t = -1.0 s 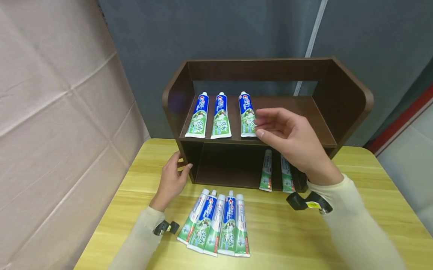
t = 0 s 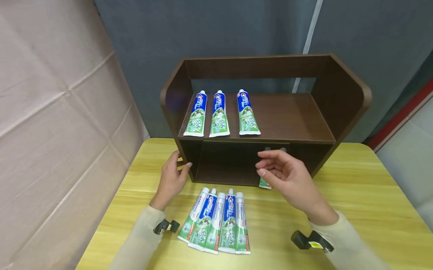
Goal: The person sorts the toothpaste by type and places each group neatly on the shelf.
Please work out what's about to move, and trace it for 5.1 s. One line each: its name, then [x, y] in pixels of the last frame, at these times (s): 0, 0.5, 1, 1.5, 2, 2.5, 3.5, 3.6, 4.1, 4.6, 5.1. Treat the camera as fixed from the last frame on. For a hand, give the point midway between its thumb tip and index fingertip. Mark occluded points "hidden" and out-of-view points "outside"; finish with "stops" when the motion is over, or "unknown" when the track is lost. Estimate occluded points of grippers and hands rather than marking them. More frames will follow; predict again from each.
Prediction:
slim white and green toothpaste tube: [242, 224] [242, 224] [242, 224] [242, 224] [242, 224] [242, 224] [241, 219] [241, 219] [242, 217] [242, 213] [245, 201]
right hand: [260, 165] [253, 185] [251, 204] [251, 222] [247, 233] [246, 232] [243, 237] [244, 238] [246, 236] [246, 232] [249, 220]

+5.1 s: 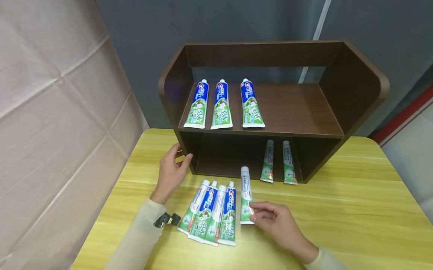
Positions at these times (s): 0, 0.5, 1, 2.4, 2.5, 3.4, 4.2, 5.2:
slim white and green toothpaste tube: [246, 196] [248, 187] [246, 177] [246, 160] stops
right hand: [250, 215] [251, 206] [249, 196] [250, 174] [249, 173] [251, 172] [251, 173] [250, 177]

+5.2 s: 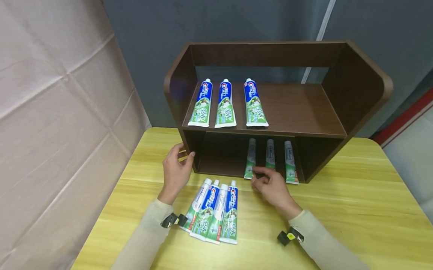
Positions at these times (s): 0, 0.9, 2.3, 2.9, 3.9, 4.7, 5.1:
blue and green Crest toothpaste tube: [231, 213] [231, 213] [231, 215] [230, 214] [239, 213] [250, 212] [256, 208]
right hand: [253, 176] [240, 187] [230, 197] [228, 196] [237, 193] [249, 191] [255, 185]

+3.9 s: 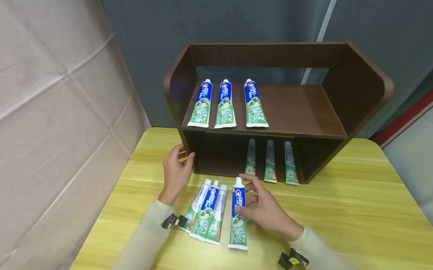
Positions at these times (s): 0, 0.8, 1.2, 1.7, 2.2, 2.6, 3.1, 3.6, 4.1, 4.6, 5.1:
blue and green Crest toothpaste tube: [239, 214] [249, 212] [255, 209] [263, 201] [271, 191] [279, 175] [290, 148] [291, 121] [290, 106] [285, 99] [284, 101]
right hand: [237, 194] [249, 191] [255, 186] [264, 175] [273, 161] [282, 145] [297, 117] [298, 93] [293, 77] [289, 72] [286, 78]

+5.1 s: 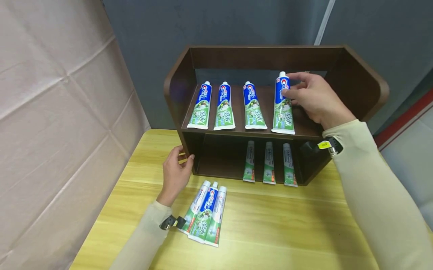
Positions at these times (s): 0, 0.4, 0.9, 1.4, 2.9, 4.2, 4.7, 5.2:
right hand: [284, 81] [283, 84] [280, 88] [281, 87] [285, 100] [275, 148] [263, 166] [249, 181]

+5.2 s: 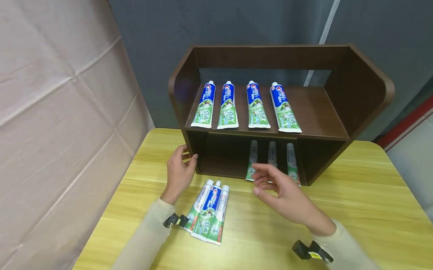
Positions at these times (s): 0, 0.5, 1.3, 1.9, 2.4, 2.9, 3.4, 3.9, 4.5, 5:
slim white and green toothpaste tube: [221, 215] [221, 215] [221, 215] [221, 215] [221, 215] [220, 213] [219, 212] [219, 211] [220, 207] [222, 205]
right hand: [252, 180] [241, 192] [231, 209] [227, 214] [226, 215] [223, 216] stops

